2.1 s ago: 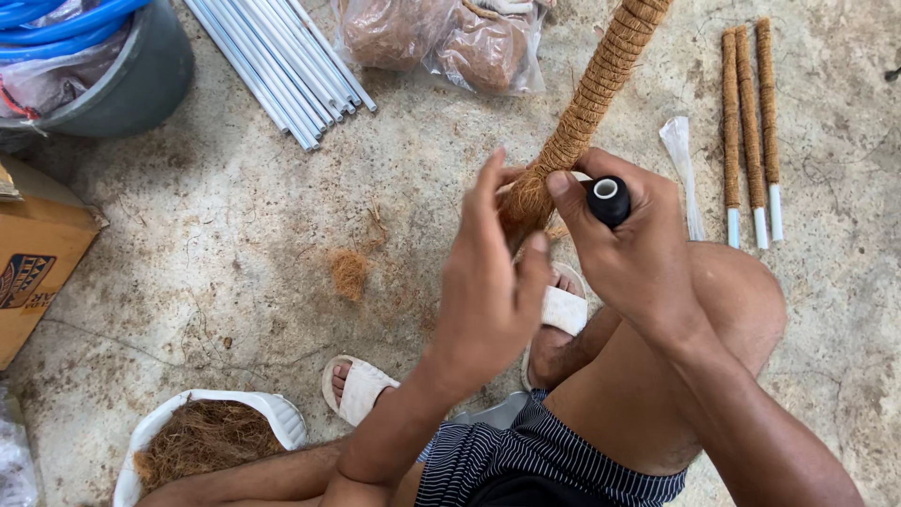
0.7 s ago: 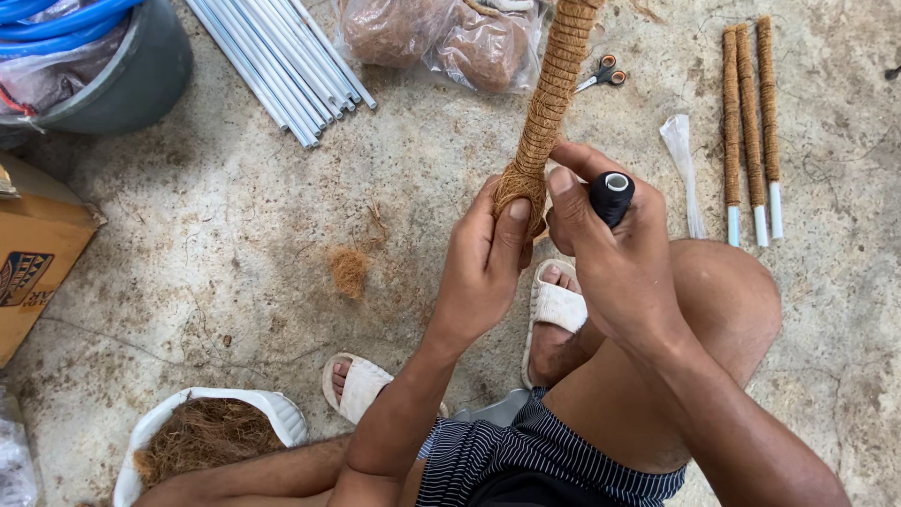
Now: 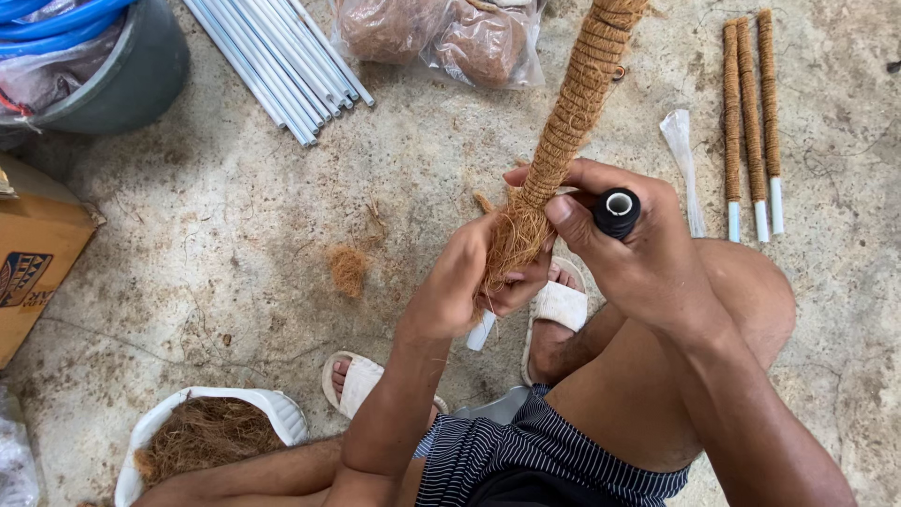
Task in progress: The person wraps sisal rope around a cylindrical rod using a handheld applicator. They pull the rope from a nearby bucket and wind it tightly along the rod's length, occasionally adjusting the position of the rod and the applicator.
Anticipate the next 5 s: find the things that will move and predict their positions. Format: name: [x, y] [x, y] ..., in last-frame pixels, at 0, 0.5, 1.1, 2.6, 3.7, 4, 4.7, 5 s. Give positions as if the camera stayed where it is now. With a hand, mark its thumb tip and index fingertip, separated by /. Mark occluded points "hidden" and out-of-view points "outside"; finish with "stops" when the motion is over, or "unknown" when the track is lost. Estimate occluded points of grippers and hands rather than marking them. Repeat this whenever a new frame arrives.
coir-wrapped pole: [563, 138] [562, 136] [607, 148] [568, 121] [584, 109] [553, 107] [556, 134] [557, 130]
black thread spool: [617, 211] [610, 217] [629, 237] [641, 188] [606, 192] [622, 183] [614, 207] [609, 200]
left hand: [498, 238]/[544, 256] [505, 230]/[532, 272] [518, 253]/[553, 282] [527, 204]/[555, 197] [533, 199]/[539, 163] [527, 187]/[546, 184] [490, 209]/[532, 261] [486, 191]/[549, 200]
right hand: [545, 209]/[526, 198] [540, 223]/[514, 193] [565, 248]/[552, 254] [571, 166]/[557, 139] [543, 182]/[531, 189] [571, 163]/[552, 135] [544, 201]/[542, 209] [547, 184]/[562, 225]

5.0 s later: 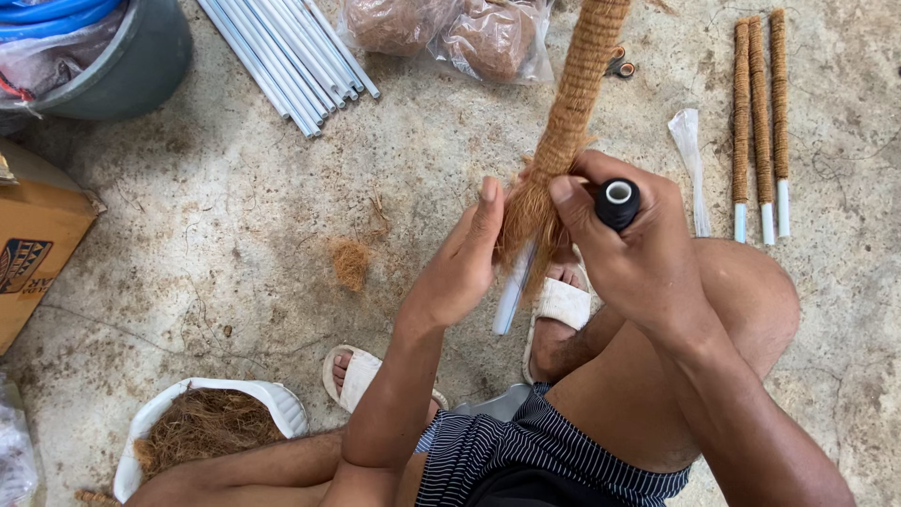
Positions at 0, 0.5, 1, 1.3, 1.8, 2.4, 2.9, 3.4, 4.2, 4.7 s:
coir-wrapped pole: [566, 130] [587, 117] [584, 112] [554, 111] [568, 129] [591, 132] [571, 116] [557, 116] [572, 138] [573, 143]
black thread spool: [617, 201] [627, 181] [644, 186] [625, 185] [640, 197] [647, 204] [635, 189] [619, 199] [631, 208] [619, 222]
left hand: [493, 189]/[556, 199] [565, 221]/[533, 148] [543, 191]/[547, 178] [524, 183]/[546, 182] [507, 207]/[555, 235] [507, 194]/[560, 215] [539, 192]/[561, 197] [543, 201]/[559, 193] [522, 226]/[550, 254] [527, 222]/[558, 254]
right hand: [555, 183]/[569, 225] [573, 156]/[559, 189] [583, 159]/[564, 147] [570, 158]/[558, 137] [567, 184]/[536, 152] [573, 185]/[564, 211] [576, 167]/[555, 142] [565, 175]/[557, 140] [560, 206]/[532, 163] [544, 228]/[539, 224]

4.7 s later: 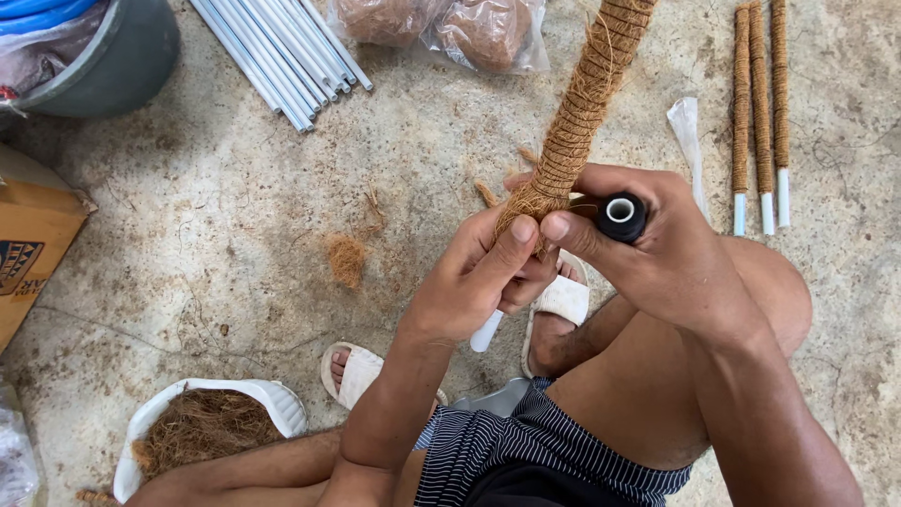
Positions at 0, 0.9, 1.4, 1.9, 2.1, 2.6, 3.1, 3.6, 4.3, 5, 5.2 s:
coir-wrapped pole: [572, 135] [577, 127] [590, 130] [611, 109] [617, 108] [593, 100] [598, 102] outside outside [522, 115] [509, 116]
black thread spool: [621, 217] [628, 209] [632, 212] [638, 188] [650, 180] [652, 182] [658, 172] [734, 201] [712, 108] [591, 89] [451, 84]
left hand: [524, 219]/[558, 251] [530, 228]/[562, 221] [516, 202]/[531, 160] [565, 195]/[534, 116] [559, 193]/[548, 118] [561, 185]/[537, 122] [558, 206]/[565, 158] [610, 199]/[652, 166] [594, 146]/[615, 124] [584, 145]/[579, 114] [595, 164]/[586, 134]
right hand: [543, 224]/[538, 220] [559, 207]/[531, 175] [568, 194]/[566, 225] [586, 154]/[584, 203] [597, 147]/[580, 176] [603, 160]/[605, 114] [603, 149]/[566, 120] [664, 162]/[640, 116] [691, 54]/[650, 31] [559, 72]/[530, 59] [438, 89]/[427, 64]

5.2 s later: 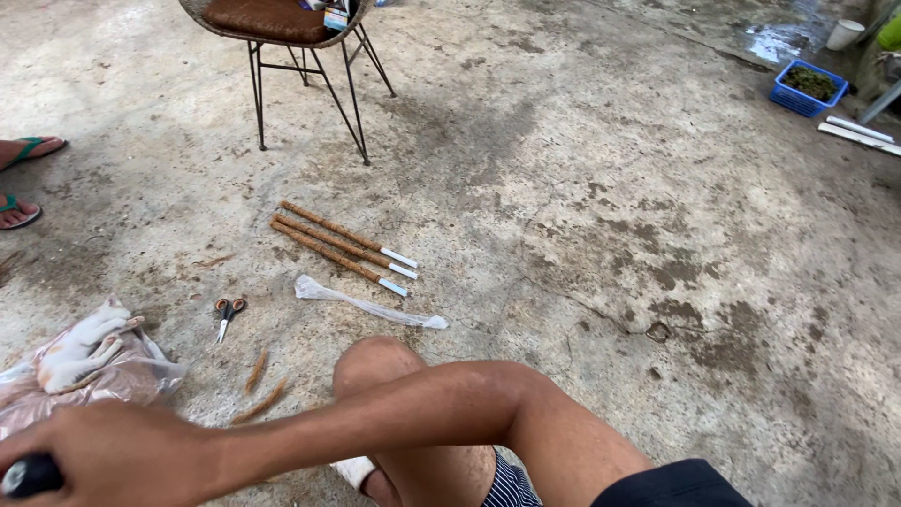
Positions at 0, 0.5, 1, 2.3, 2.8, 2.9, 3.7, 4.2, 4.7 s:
coir-wrapped pole: [67, 457] [57, 475] [121, 362] [100, 442] [87, 447] [91, 443] [93, 440] [82, 444] [79, 460]
black thread spool: [31, 475] [152, 428] [233, 373] [206, 450] [170, 446] [168, 440] [162, 439] [158, 443] [156, 434]
left hand: [135, 425]/[146, 404] [119, 480]/[150, 462] [184, 460]/[215, 415] outside/[183, 504] outside [192, 505]/outside outside [99, 506]/outside outside/[153, 497]
right hand: [9, 495]/outside [94, 473]/[98, 461] [173, 397]/[172, 399] outside/[214, 495] [123, 492]/[187, 473] [117, 484]/[184, 463] [107, 476]/[175, 467] [96, 477]/[161, 475] [88, 467]/[87, 470]

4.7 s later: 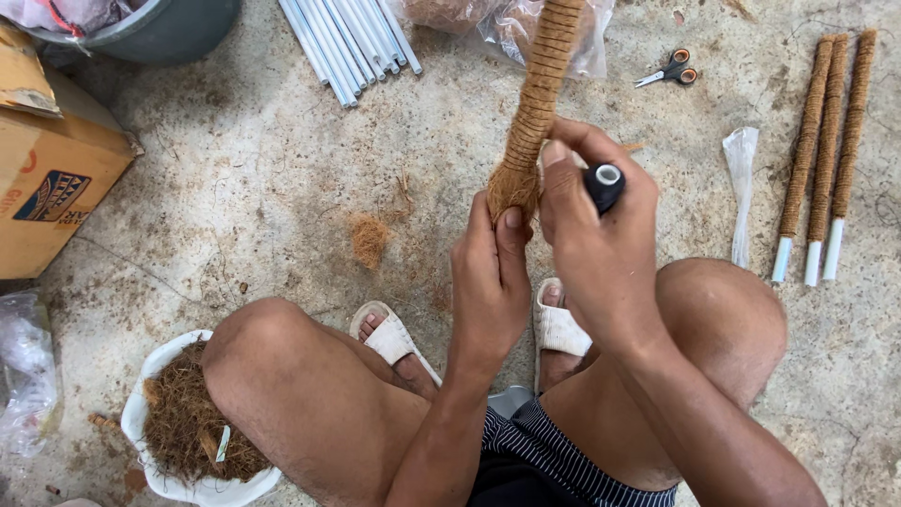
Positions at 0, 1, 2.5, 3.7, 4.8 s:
coir-wrapped pole: [535, 113] [528, 145] [528, 121] [507, 146] [512, 121]
black thread spool: [602, 186] [614, 207] [568, 209] [585, 210] [567, 191]
left hand: [510, 204]/[516, 200] [491, 255]/[535, 255] [494, 239]/[480, 187] [470, 243]/[518, 268] [489, 210]/[517, 225]
right hand: [547, 144]/[528, 130] [536, 205]/[504, 163] [509, 190]/[533, 227] [512, 220]/[481, 193] [511, 175]/[494, 176]

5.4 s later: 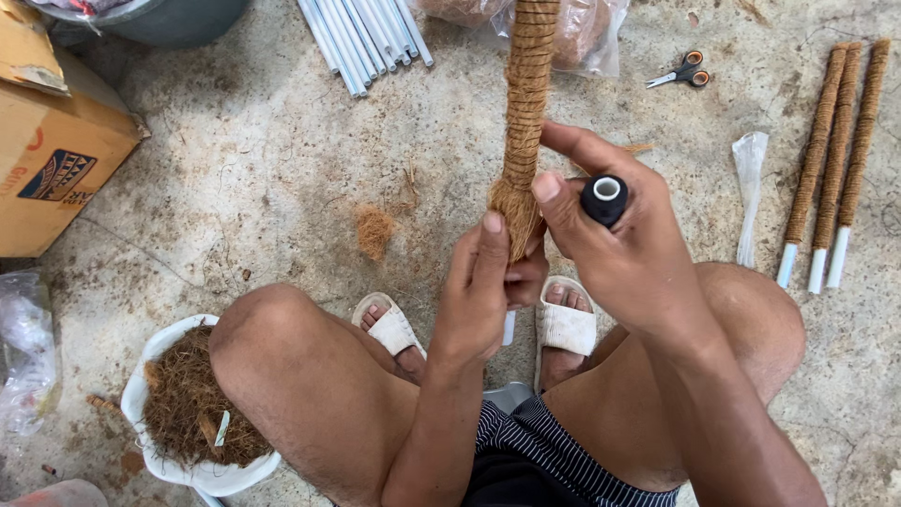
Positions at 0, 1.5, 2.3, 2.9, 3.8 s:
coir-wrapped pole: [522, 138] [527, 138] [549, 143] [547, 128] [562, 144]
black thread spool: [604, 199] [608, 199] [615, 213] [624, 198] [618, 221]
left hand: [491, 215]/[533, 255] [491, 209]/[529, 243] [484, 205]/[546, 238] [510, 211]/[537, 229] [493, 241]/[529, 291]
right hand: [538, 173]/[536, 129] [538, 168]/[529, 140] [543, 205]/[551, 235] [565, 163]/[551, 128] [541, 231]/[503, 210]

